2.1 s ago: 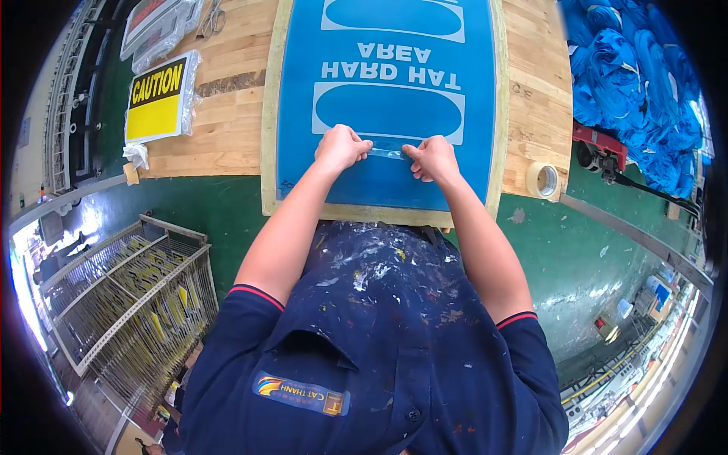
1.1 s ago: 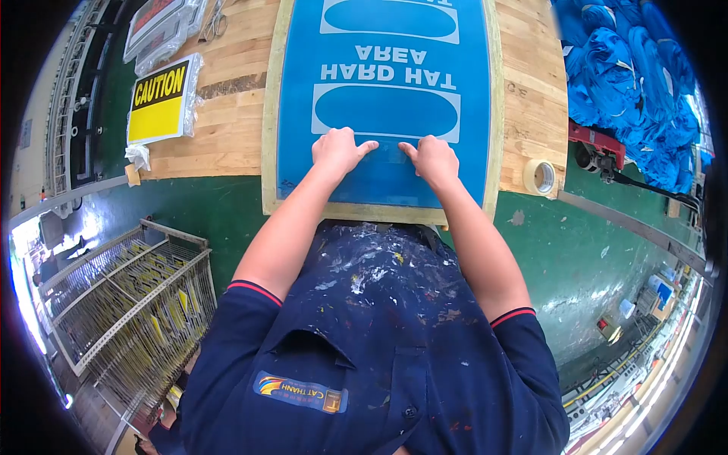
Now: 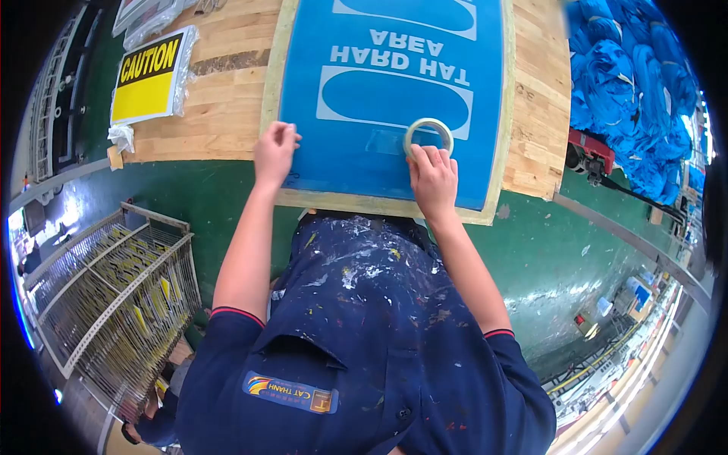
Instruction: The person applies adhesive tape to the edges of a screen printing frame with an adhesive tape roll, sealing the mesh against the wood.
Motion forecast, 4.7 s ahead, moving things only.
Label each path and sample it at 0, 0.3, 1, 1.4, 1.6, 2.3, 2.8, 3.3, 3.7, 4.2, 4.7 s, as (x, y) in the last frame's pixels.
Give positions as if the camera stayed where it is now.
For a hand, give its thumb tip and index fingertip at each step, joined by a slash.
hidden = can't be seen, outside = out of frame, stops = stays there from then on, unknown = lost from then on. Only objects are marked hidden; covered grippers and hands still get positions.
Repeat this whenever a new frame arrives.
roll of clear adhesive tape: (429, 140) (390, 139) (426, 145) (352, 136) (408, 135) (422, 141) (425, 144) (444, 147) (530, 174) (546, 164) (546, 164)
left hand: (293, 126)/(294, 133) (258, 133)/(259, 138) (265, 123)/(255, 137) (264, 120)/(256, 135) (263, 120)/(257, 135) (264, 120)/(257, 135) (264, 120)/(258, 135) (267, 119)/(258, 131) (280, 145)/(257, 133) (278, 196)/(291, 196) (376, 204)/(368, 201)
right hand: (410, 161)/(412, 150) (376, 159)/(376, 151) (411, 164)/(413, 151) (340, 160)/(339, 149) (385, 150)/(388, 137) (402, 156)/(405, 146) (403, 158)/(408, 147) (424, 159)/(428, 151) (520, 184)/(531, 176) (540, 174)/(553, 171) (490, 199)/(509, 177)

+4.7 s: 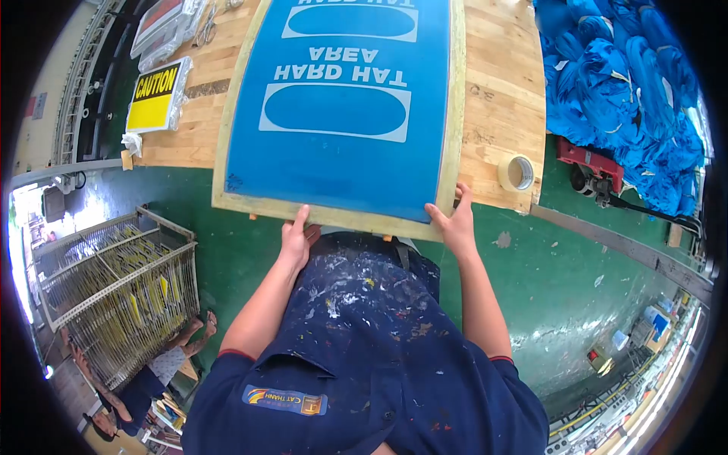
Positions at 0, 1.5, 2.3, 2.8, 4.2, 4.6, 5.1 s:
blue screen printing frame with wooden border: (344, 57) (203, 149) (285, 101) (329, 103) (350, 23) (336, 28) (345, 28)
left hand: (305, 207)/(307, 207) (95, 347)/(106, 323) (141, 139)/(156, 144) (197, 71)/(204, 85) (247, 123)/(261, 129) (219, 172)/(205, 186) (301, 163)/(301, 163)
right hand: (428, 205)/(456, 181) (418, 64)/(436, 57) (532, 152)/(558, 160) (523, 262)/(540, 274) (282, 199)/(290, 206) (249, 190)/(250, 197) (379, 165)/(371, 162)

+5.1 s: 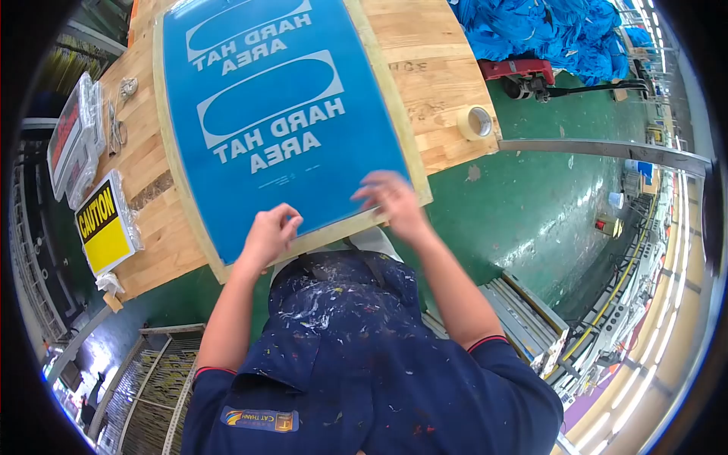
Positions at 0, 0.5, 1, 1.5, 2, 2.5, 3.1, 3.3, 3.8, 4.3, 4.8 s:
roll of clear adhesive tape: (474, 123) (451, 116) (424, 198) (430, 202) (431, 195) (426, 204) (439, 211) (451, 210) (454, 222) (378, 242) (274, 291)
left hand: (298, 218)/(297, 217) (366, 233)/(359, 223) (464, 237)/(438, 181) (454, 233)/(438, 189) (433, 223)/(448, 193) (415, 228)/(439, 205) (461, 255)/(450, 223) (460, 253)/(445, 227) (457, 264)/(430, 243) (371, 288)/(349, 250) (251, 314)/(239, 281)
right hand: (378, 185)/(365, 185) (450, 134)/(452, 124) (439, 240)/(441, 224) (444, 241)/(447, 227) (444, 235)/(444, 220) (446, 242)/(443, 228) (459, 242)/(456, 238) (462, 243)/(458, 236) (455, 266)/(456, 250) (374, 286)/(376, 274) (272, 326)/(269, 318)

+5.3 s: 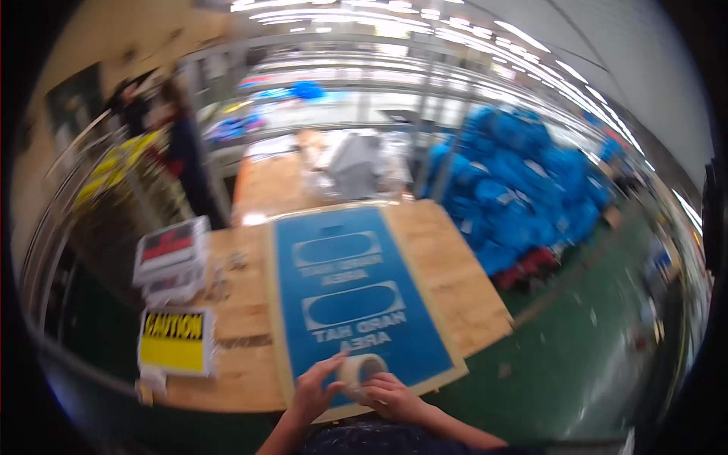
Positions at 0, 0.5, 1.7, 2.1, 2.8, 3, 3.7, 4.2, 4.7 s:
roll of clear adhesive tape: (363, 377) (357, 377) (348, 383) (362, 388) (364, 387) (362, 390) (399, 386) (430, 377) (442, 373)
left hand: (349, 383)/(343, 361) (347, 384)/(334, 367) (333, 390)/(324, 391) (325, 385)/(326, 374) (323, 389)/(323, 386) (325, 392)/(323, 388) (380, 382)/(368, 369) (418, 371)/(415, 372) (400, 375)/(398, 378)
right hand: (362, 404)/(361, 395) (358, 407)/(358, 397) (362, 411)/(354, 401) (362, 408)/(349, 398) (360, 409)/(354, 400) (360, 411)/(357, 402) (400, 399)/(401, 392) (445, 388)/(441, 380) (454, 377)/(444, 361)

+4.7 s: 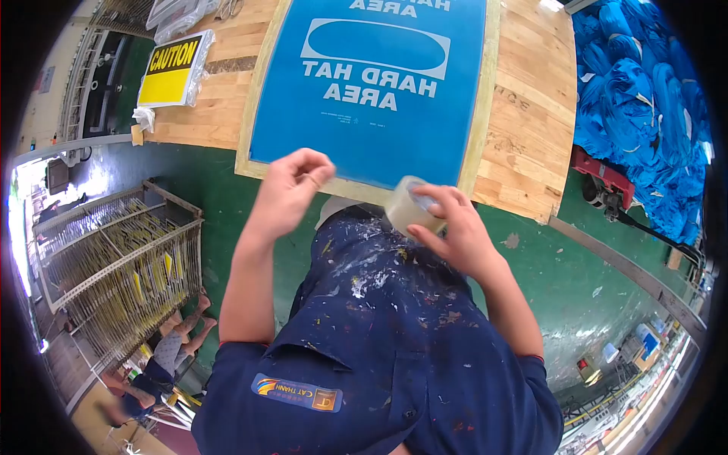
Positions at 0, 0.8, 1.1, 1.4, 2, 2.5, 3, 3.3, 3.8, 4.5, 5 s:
roll of clear adhesive tape: (414, 207) (489, 219) (508, 220) (570, 273) (573, 348) (523, 173) stops
long strip of clear tape: (362, 191) (353, 189) (361, 184) (304, 243) (157, 365) (199, 382) (186, 344) (313, 180) (346, 187) stops
left hand: (332, 171)/(330, 174) (230, 154)/(231, 156) (213, 146)/(215, 148) (152, 151)/(153, 148) (87, 205)/(89, 199) (81, 208)/(83, 202) (93, 160)/(97, 152) (162, 146)/(167, 143) (233, 152)/(235, 157) stops
right hand: (410, 233)/(416, 195) (478, 212)/(482, 202) (504, 208)/(508, 207) (555, 299)/(567, 279) (607, 352)/(612, 344) (505, 177)/(525, 150) (456, 424)/(451, 415) (486, 200)/(477, 212) (475, 202)/(471, 211) (472, 199)/(468, 209) (466, 200)/(466, 211)

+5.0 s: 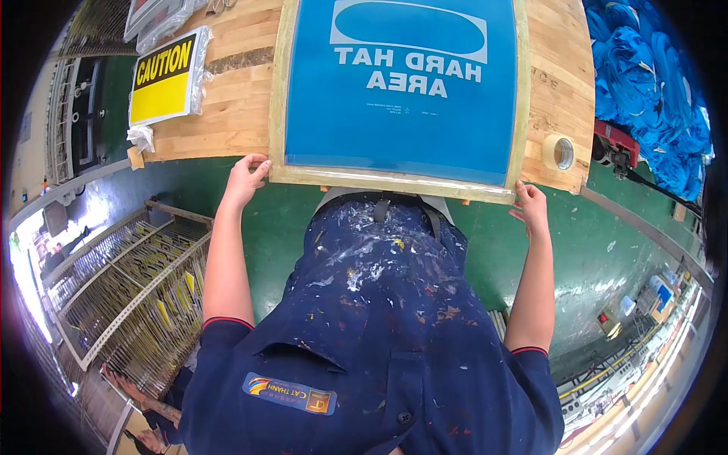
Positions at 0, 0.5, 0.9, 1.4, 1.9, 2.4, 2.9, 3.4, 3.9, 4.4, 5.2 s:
roll of clear adhesive tape: (559, 151) (559, 151) (559, 151) (559, 151) (556, 146) (394, 165) (295, 164) (518, 182) (530, 178) (531, 200) (551, 216)
left hand: (269, 162)/(266, 161) (258, 173)/(239, 159) (283, 176)/(263, 157) (288, 161)/(268, 143) (280, 154)/(262, 142) (278, 154)/(266, 137) (254, 153)/(264, 140) (280, 155)/(268, 137) (296, 135)/(281, 115) (570, 254)/(593, 201) (562, 232)/(573, 229)
right hand: (516, 181)/(515, 191) (526, 204)/(533, 194) (502, 186)/(521, 179) (521, 183)/(522, 175) (550, 162)/(556, 152) (379, 190)/(382, 185) (289, 189)/(291, 186) (500, 175)/(508, 179) (519, 208)/(526, 199) (539, 240)/(549, 230) (554, 252)/(563, 245)

